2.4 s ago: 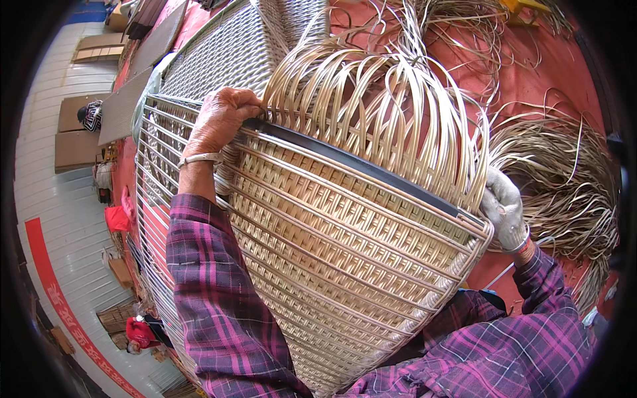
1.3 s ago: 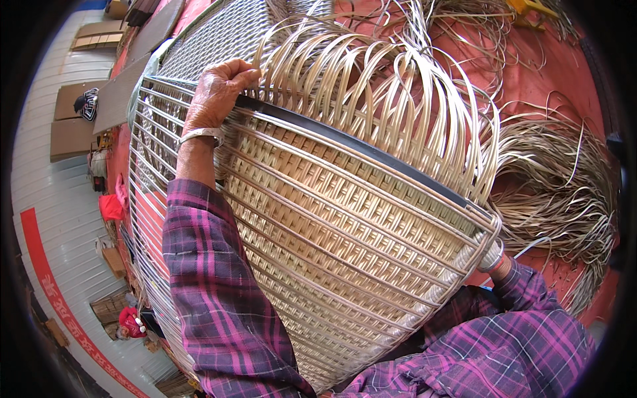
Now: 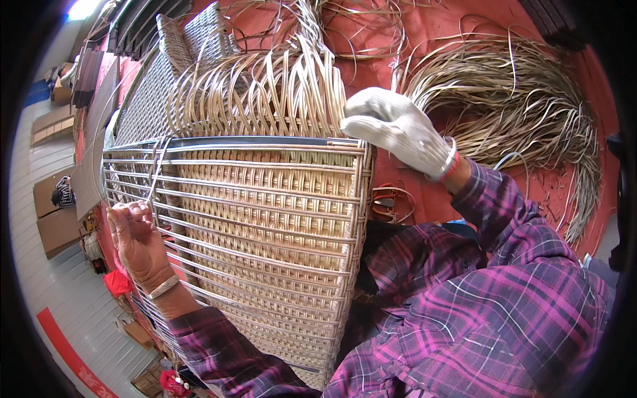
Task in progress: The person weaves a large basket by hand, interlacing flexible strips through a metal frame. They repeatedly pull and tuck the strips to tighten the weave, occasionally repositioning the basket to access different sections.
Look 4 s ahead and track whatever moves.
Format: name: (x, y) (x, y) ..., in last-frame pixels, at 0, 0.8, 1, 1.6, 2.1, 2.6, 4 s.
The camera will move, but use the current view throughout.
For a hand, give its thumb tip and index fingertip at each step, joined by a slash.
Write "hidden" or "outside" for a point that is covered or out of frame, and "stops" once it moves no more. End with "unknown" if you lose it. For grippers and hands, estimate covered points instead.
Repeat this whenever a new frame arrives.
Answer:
pair of long tan weaving strips: (155, 177) (58, 234) (55, 279) (167, 296) (344, 163) (175, 313) (288, 136)
left hand: (110, 215)/(119, 208) (74, 262)/(83, 238) (69, 280)/(70, 246) (209, 340)/(223, 324) (256, 274)/(261, 269) (187, 306)/(186, 249) (227, 237)/(232, 227)
right hand: (347, 126)/(348, 123) (106, 193)/(77, 176) (36, 191)/(46, 242) unknown

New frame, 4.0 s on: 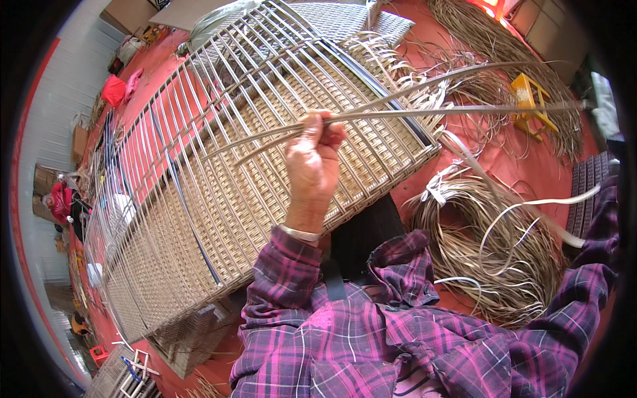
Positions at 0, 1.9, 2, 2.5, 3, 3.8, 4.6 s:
pair of long tan weaving strips: (438, 107) (348, 167) (350, 168) (412, 182) (425, 205) (430, 199) (429, 229)
left hand: (305, 116)/(319, 114) (327, 162)/(323, 139) (337, 166)/(329, 140) (285, 160)/(282, 141) (377, 138)/(377, 122) (391, 121)/(391, 126) (368, 126)/(368, 120)

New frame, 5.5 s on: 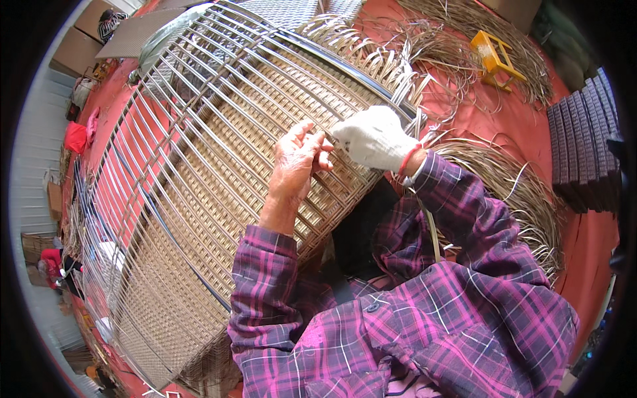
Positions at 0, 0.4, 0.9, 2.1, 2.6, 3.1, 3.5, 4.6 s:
pair of long tan weaving strips: (430, 224) (334, 138) (397, 111) (377, 118) (366, 123) (278, 197) (346, 138) (318, 157)
left hand: (320, 132)/(314, 121) (317, 142)/(313, 148) (297, 159)/(287, 141) (299, 170)/(300, 175) (257, 198)/(246, 175) (257, 204)/(261, 209) (256, 199)/(242, 180) (240, 231)/(244, 234)
right hand: (347, 137)/(344, 136) (343, 118)/(338, 100) (326, 148)/(323, 150) (310, 165)/(304, 160) (288, 180)/(283, 178) (279, 179)/(263, 161) (277, 200)/(279, 199) (241, 219)/(237, 212)

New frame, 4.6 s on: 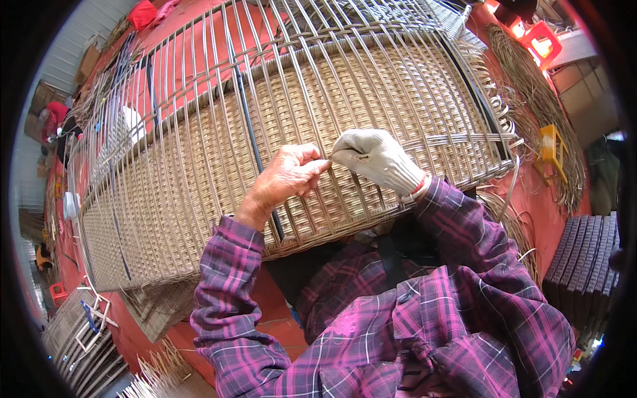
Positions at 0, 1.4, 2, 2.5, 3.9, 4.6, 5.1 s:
pair of long tan weaving strips: (443, 139) (403, 143) (393, 145) (353, 156) (330, 159) (308, 169) (188, 200)
left hand: (325, 162)/(323, 168) (256, 175)/(248, 152) (274, 178)/(278, 176) (211, 202)/(211, 193) (212, 194)/(219, 196) (178, 207)/(171, 195) (184, 208)/(188, 212)
right hand: (339, 151)/(336, 143) (287, 161)/(284, 163) (278, 161)/(277, 161) (226, 200)/(221, 193) (217, 194)/(218, 191) (211, 196)/(213, 197) (192, 199)/(194, 192)

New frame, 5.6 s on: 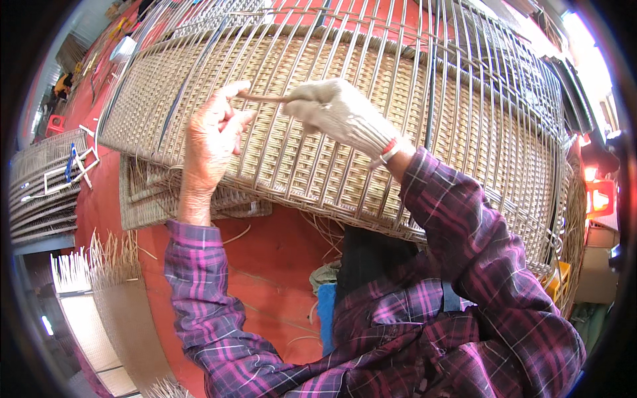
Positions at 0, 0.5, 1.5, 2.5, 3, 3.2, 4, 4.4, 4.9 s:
pair of long tan weaving strips: (267, 99) (292, 104) (276, 115) (257, 123) (206, 99) (233, 93) (205, 118) (194, 80) (214, 124)
left hand: (254, 116)/(250, 96) (273, 111)/(273, 102) (248, 112)/(246, 118) (254, 120)/(246, 134) (198, 106)/(198, 91) (227, 126)/(222, 102) (172, 115)/(165, 125) (183, 114)/(184, 100) (212, 129)/(219, 129)
right hand: (289, 107)/(289, 114) (315, 105)/(311, 109) (300, 111)/(301, 88) (265, 119)/(266, 115) (224, 103)/(221, 104) (251, 100)/(252, 106) (237, 110)/(227, 84) (204, 96)/(202, 98) (219, 121)/(223, 124)

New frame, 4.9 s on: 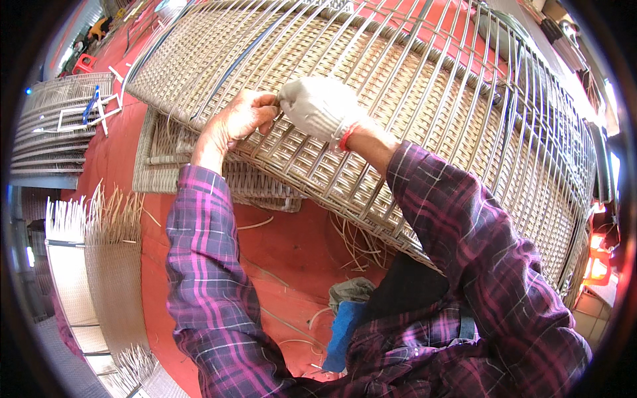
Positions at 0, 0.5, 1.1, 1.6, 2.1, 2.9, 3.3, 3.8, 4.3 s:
pair of long tan weaving strips: (279, 105) (307, 114) (232, 71) (291, 105) (321, 128) (294, 126) (392, 185) (385, 171) (374, 122)
left hand: (276, 110)/(282, 112) (228, 82)/(208, 94) unknown
right hand: (287, 104)/(288, 108) (364, 244)/(341, 200) (418, 265)/(410, 236) (435, 276)/(432, 250) (440, 267)/(430, 249) (440, 269)/(431, 250) (430, 271)/(427, 250) (471, 300)/(500, 268) (499, 283)/(528, 266)

